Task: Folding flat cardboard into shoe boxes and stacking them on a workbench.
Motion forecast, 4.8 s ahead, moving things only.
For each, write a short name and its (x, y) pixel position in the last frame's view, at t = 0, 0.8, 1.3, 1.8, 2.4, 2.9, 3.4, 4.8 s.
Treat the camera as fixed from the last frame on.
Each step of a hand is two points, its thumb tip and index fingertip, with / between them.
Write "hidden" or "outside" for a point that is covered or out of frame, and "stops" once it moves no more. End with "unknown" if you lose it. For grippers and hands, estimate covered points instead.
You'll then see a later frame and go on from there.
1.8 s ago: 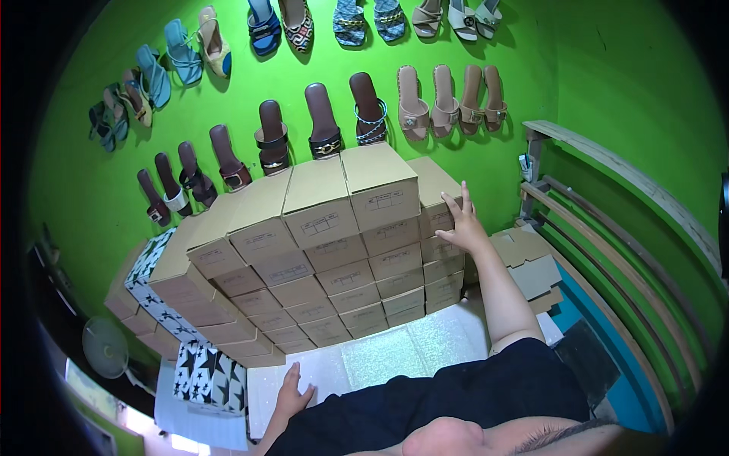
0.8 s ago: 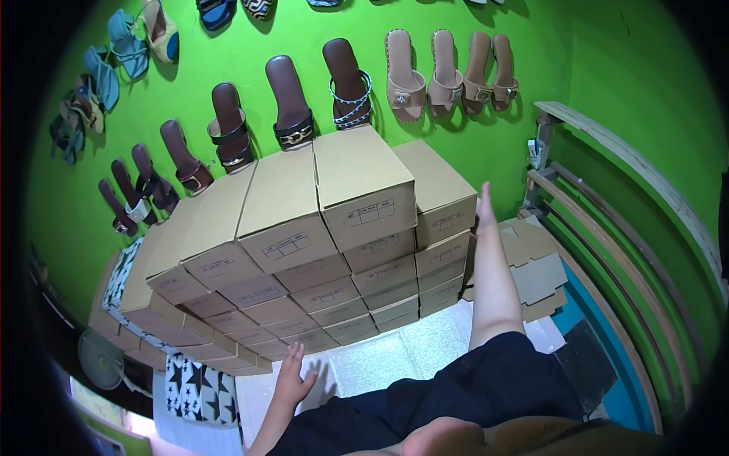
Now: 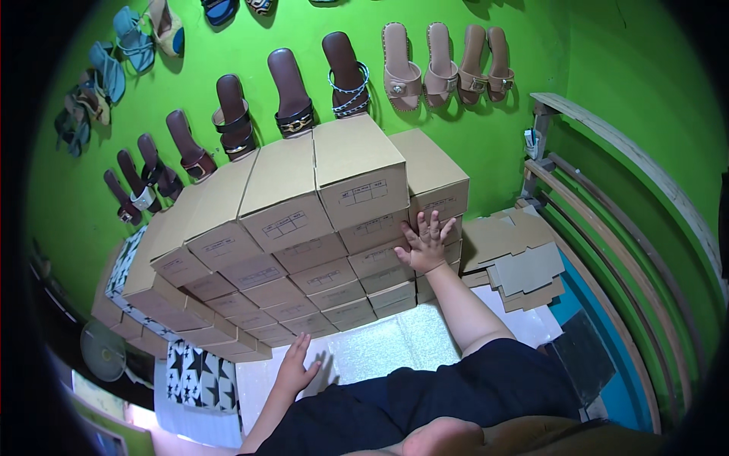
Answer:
left hand: (319, 365)/(308, 336) (259, 310)/(227, 285) (269, 262)/(246, 233) (179, 281)/(146, 267) (211, 307)/(178, 294) (253, 344)/(230, 325) (256, 352)/(239, 331) (182, 393)/(157, 389)
right hand: (395, 247)/(401, 222) (324, 261)/(315, 242) (310, 248)/(290, 223) (249, 272)/(226, 246) unknown

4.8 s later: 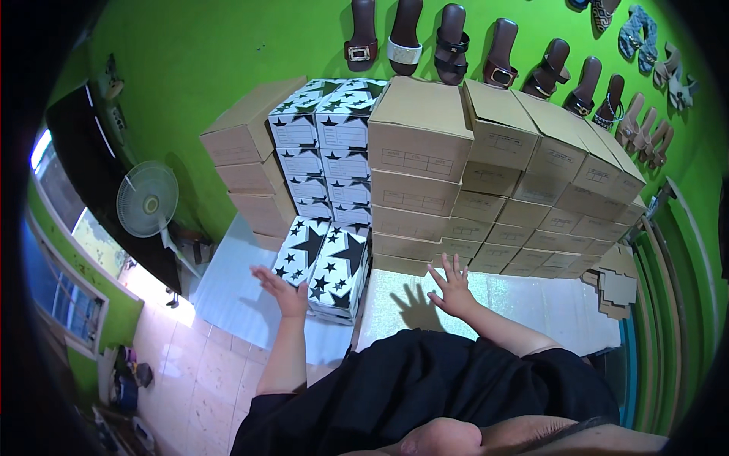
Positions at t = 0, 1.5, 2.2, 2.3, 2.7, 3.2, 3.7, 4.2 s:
brown cardboard shoe box blank: (615, 275) (615, 275) (615, 275) (616, 269) (613, 269) (618, 276) (617, 293) (559, 300)
left hand: (308, 283)/(259, 268) (463, 291)/(453, 262) unknown
right hand: (429, 296)/(429, 267) (580, 303)/(596, 285) (595, 278)/(603, 274) (597, 273)/(603, 273) (604, 268)/(606, 275) (619, 281)/(617, 282) (619, 300)/(618, 299) (569, 305)/(568, 303)

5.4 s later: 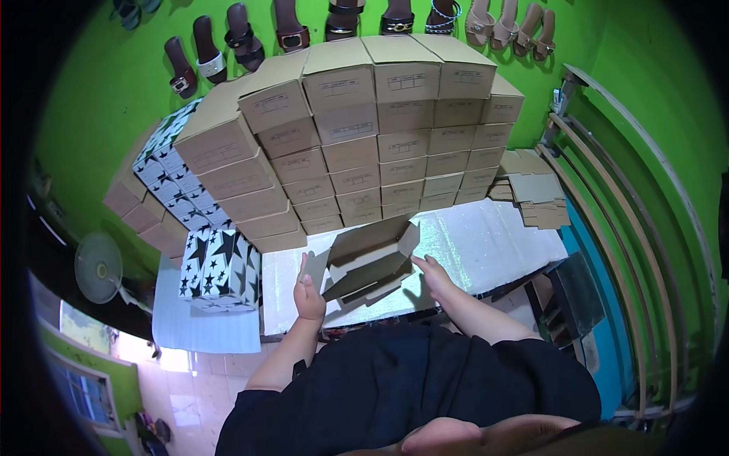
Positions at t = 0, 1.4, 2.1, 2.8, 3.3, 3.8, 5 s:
brown cardboard shoe box blank: (367, 262) (391, 255) (389, 257) (387, 259) (383, 263) stops
left hand: (313, 277)/(311, 259) (331, 281)/(305, 287) (336, 274)/(338, 277) (341, 281)/(329, 261) (341, 282)/(328, 262) (354, 279)/(342, 258) (362, 291)/(344, 266)
right hand: (411, 258)/(428, 257) (441, 258)/(454, 235) (443, 251)/(444, 227) (431, 252)/(422, 218) (426, 265)/(419, 249) (426, 272)/(423, 252) (437, 251)/(448, 223)

